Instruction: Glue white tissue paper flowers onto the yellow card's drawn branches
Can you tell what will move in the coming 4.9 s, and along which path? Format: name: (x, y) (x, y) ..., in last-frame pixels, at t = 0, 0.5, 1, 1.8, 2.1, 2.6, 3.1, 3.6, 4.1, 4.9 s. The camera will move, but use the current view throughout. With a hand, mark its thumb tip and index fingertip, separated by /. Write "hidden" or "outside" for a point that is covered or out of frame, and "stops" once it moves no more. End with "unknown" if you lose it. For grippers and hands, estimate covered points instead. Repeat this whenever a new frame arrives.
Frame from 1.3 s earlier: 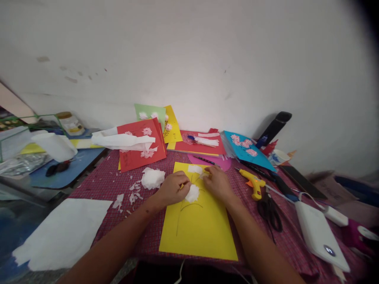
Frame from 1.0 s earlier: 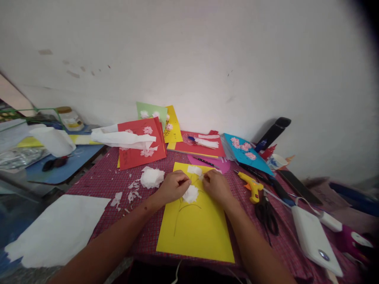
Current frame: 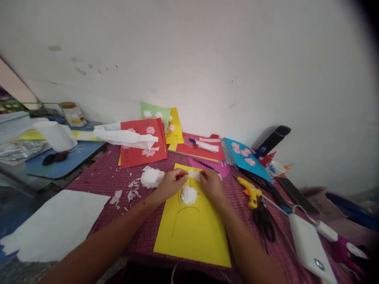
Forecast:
left hand: (187, 177)/(189, 175) (185, 176)/(186, 172) (184, 175)/(185, 170) (182, 178)/(186, 174) (186, 180)/(188, 178) (185, 180)/(186, 181) (185, 176)/(186, 177) (186, 171)/(186, 174) (189, 175)/(192, 171) (191, 168)/(189, 168)
right hand: (203, 175)/(200, 174) (199, 176)/(196, 176) (193, 179)/(193, 168) (211, 177)/(207, 175) (210, 186)/(208, 185) (211, 188)/(209, 188) (206, 179)/(203, 179) (203, 183)/(202, 183) (203, 184)/(202, 184) (208, 179)/(205, 180)

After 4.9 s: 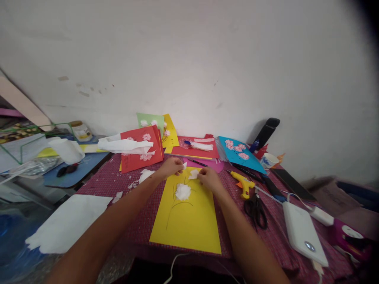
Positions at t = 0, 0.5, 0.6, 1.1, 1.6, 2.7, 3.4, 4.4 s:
left hand: (184, 167)/(182, 167) (188, 173)/(187, 172) (189, 174)/(189, 173) (185, 175)/(187, 170) (186, 179)/(185, 176) (186, 176)/(185, 178) (180, 187)/(182, 184) (182, 196)/(187, 192)
right hand: (200, 176)/(199, 177) (200, 176)/(199, 176) (201, 176)/(200, 176) (200, 176)/(199, 179) (198, 180)/(195, 179) (198, 179)/(194, 170) (195, 180)/(190, 177) (193, 180)/(189, 179)

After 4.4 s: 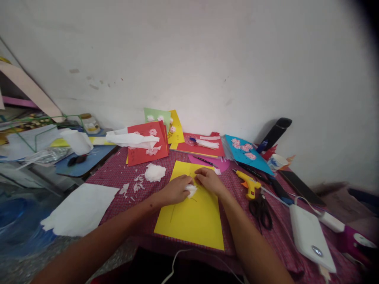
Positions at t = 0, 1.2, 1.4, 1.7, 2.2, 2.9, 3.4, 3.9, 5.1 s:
white tissue flower stack: (191, 190) (189, 191) (188, 191) (179, 192) (148, 165) (154, 171) stops
left hand: (187, 191)/(192, 188) (185, 193)/(194, 183) (184, 194)/(194, 181) (177, 196)/(182, 183) (150, 169)/(149, 158) (151, 166)/(155, 162) (127, 184)/(134, 173) (132, 176)/(136, 177) (132, 181)/(133, 171)

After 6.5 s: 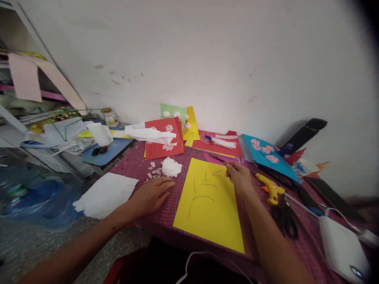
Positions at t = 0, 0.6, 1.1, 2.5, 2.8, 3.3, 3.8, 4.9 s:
yellow hot glue gun: (272, 189) (272, 189) (272, 189) (272, 189) (272, 189) (272, 189) (272, 189) (272, 180)
right hand: (226, 165)/(223, 167) (221, 172)/(215, 168) (215, 173)/(210, 172) (208, 178)/(206, 172) (208, 178)/(206, 172) (218, 183)/(215, 175) (256, 218)/(250, 208) (273, 194)/(279, 197)

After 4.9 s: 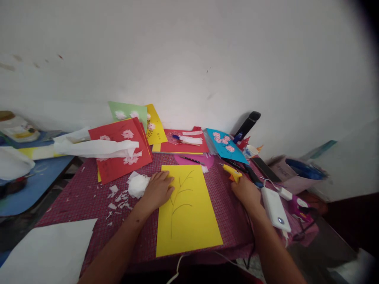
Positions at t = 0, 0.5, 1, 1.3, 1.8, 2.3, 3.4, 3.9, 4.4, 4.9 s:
black pen: (191, 160) (191, 160) (191, 160) (191, 160) (188, 158) (186, 186) (213, 177) (210, 167) stops
left hand: (171, 187)/(174, 181) (171, 187)/(174, 181) (171, 188)/(174, 181) (171, 187)/(174, 181) (172, 188)/(174, 181) (179, 186)/(180, 183) (180, 192)/(181, 188) (177, 194)/(179, 183) stops

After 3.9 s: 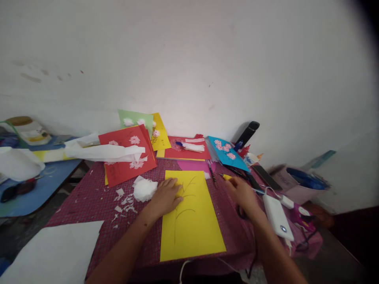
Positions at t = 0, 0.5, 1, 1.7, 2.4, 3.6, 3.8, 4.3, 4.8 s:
thin white stick: hidden hidden hidden hidden hidden hidden hidden (202, 167) (200, 178)
left hand: (181, 199)/(182, 188) (181, 198)/(182, 187) (180, 197)/(181, 186) (181, 197)/(181, 186) (181, 198)/(182, 187) (181, 200)/(182, 187) (181, 200)/(182, 186) (183, 198)/(184, 189) (142, 186)/(145, 182)
right hand: (228, 182)/(229, 184) (240, 199)/(240, 200) (245, 211)/(243, 210) (244, 209)/(241, 208) (225, 190)/(223, 189) (194, 152)/(194, 152) (196, 150)/(195, 151) (203, 178)/(199, 172) (205, 182)/(201, 173)

